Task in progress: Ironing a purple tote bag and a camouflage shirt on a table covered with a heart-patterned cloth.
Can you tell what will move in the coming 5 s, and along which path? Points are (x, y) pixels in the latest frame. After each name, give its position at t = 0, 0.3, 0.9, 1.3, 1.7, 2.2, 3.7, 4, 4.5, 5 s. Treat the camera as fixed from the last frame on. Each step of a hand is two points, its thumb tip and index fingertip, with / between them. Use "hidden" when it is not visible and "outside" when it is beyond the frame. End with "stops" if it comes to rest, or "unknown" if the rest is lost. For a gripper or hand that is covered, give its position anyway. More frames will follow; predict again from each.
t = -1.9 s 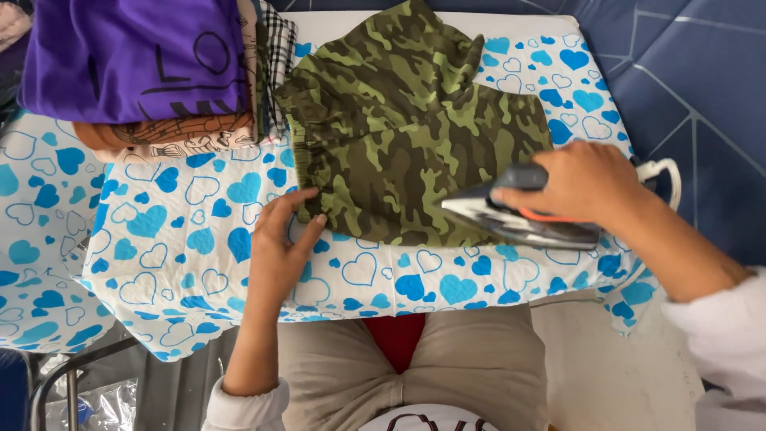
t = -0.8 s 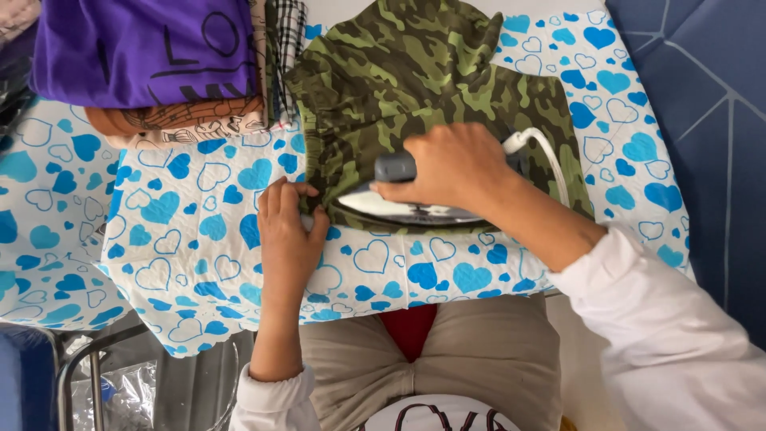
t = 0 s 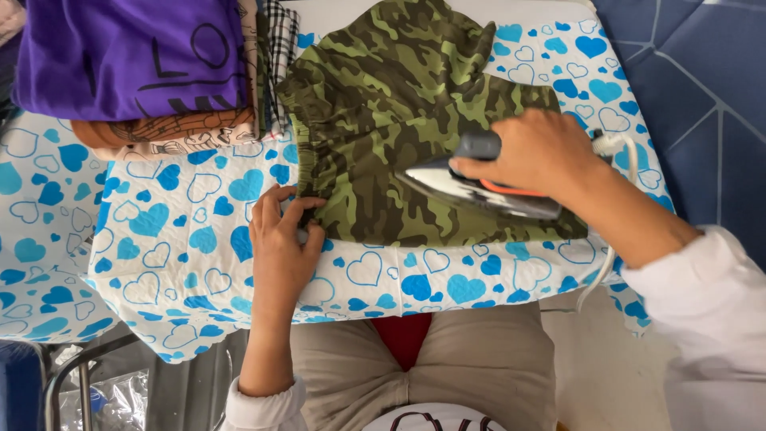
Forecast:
grey and orange clothes iron: (493, 180) (531, 164) (488, 142) (447, 149) (423, 183) (489, 156) (460, 149) (436, 173) (418, 164) (434, 169)
left hand: (309, 223)/(319, 205) (310, 224)/(318, 205) (317, 156)/(314, 139) (310, 157)/(321, 151) (308, 159)/(318, 148) (307, 160)/(315, 144) (313, 168)/(320, 144) stops
right hand: (454, 165)/(510, 159) (490, 139)/(542, 140) (440, 115)/(488, 113) (397, 122)/(450, 116) (368, 165)/(424, 162) (454, 135)/(501, 129) (414, 128)/(461, 116) (395, 173)/(439, 154) (366, 157)/(415, 144) (390, 163)/(430, 146)

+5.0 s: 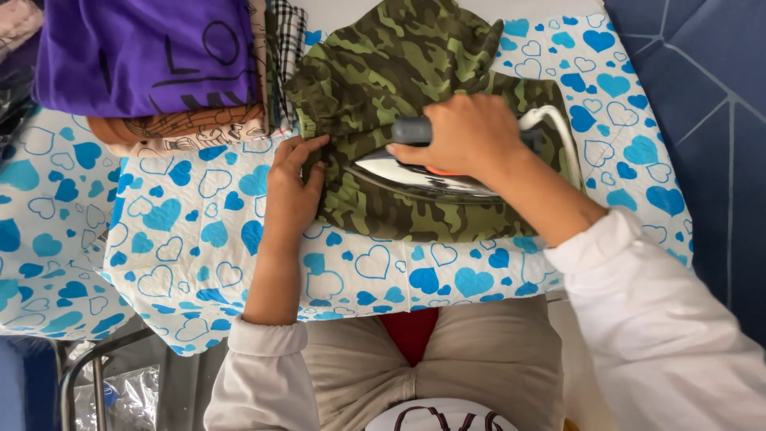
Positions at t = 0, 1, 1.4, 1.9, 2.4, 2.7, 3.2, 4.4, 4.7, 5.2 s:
grey and orange clothes iron: (443, 164) (525, 180) (492, 193) (452, 193) (429, 183) (433, 179) (482, 138) (518, 143) (551, 125) (558, 203)
right hand: (400, 158)/(438, 141) (490, 175)/(535, 158) (465, 207)/(492, 171) (418, 207)/(451, 175) (386, 190)/(423, 162) (393, 190)/(427, 157) (436, 121)/(484, 107) (475, 119)/(527, 113) (516, 92)/(568, 89) (528, 208)/(567, 186)

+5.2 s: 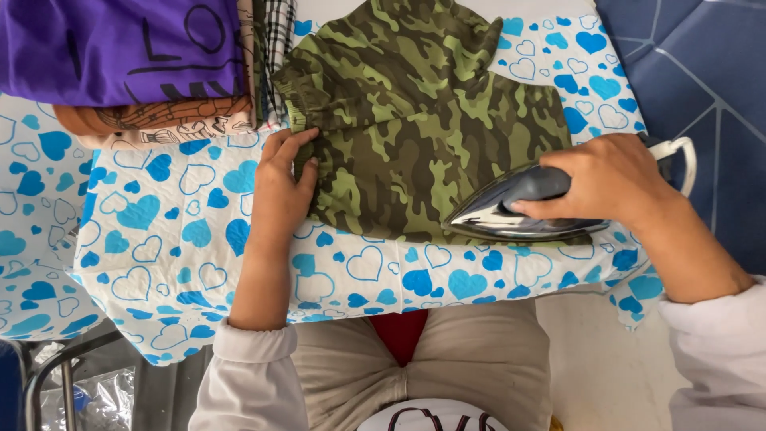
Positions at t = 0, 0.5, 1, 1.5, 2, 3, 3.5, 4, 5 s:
grey and orange clothes iron: (551, 204) (471, 202) (426, 197) (517, 157) (450, 192) (441, 150) (449, 156) (502, 165) (539, 184)
left hand: (309, 160)/(313, 130) (315, 160)/(315, 126) (313, 162)/(318, 130) (312, 164)/(315, 129) (312, 164)/(316, 129) (312, 163)/(315, 127) (312, 159)/(316, 122) (326, 170)/(315, 127) (318, 160)/(312, 127)
right hand: (521, 208)/(560, 187) (437, 213)/(469, 185) (382, 205)/(418, 176) (484, 142)/(535, 131) (411, 202)/(444, 170) (385, 124)/(441, 121) (401, 129)/(454, 127) (459, 145)/(513, 139) (504, 172)/(554, 162)

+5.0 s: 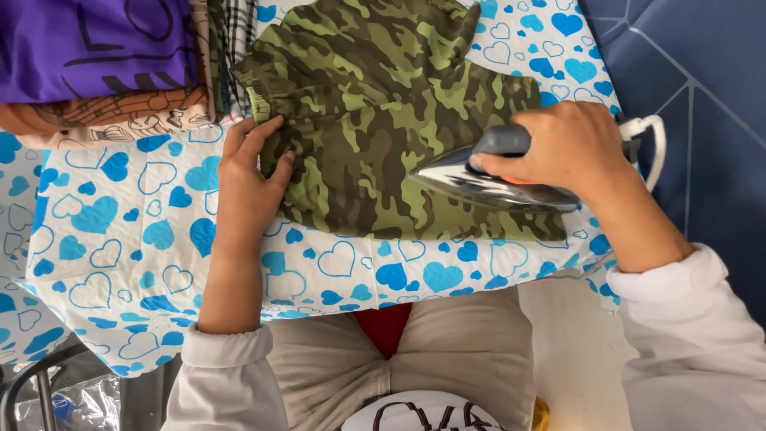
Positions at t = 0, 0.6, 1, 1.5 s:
grey and orange clothes iron: (515, 171) (437, 167) (421, 190) (496, 126)
right hand: (479, 161)/(530, 149) (398, 173)/(436, 143) (383, 207)/(419, 173) (456, 100)/(506, 96)

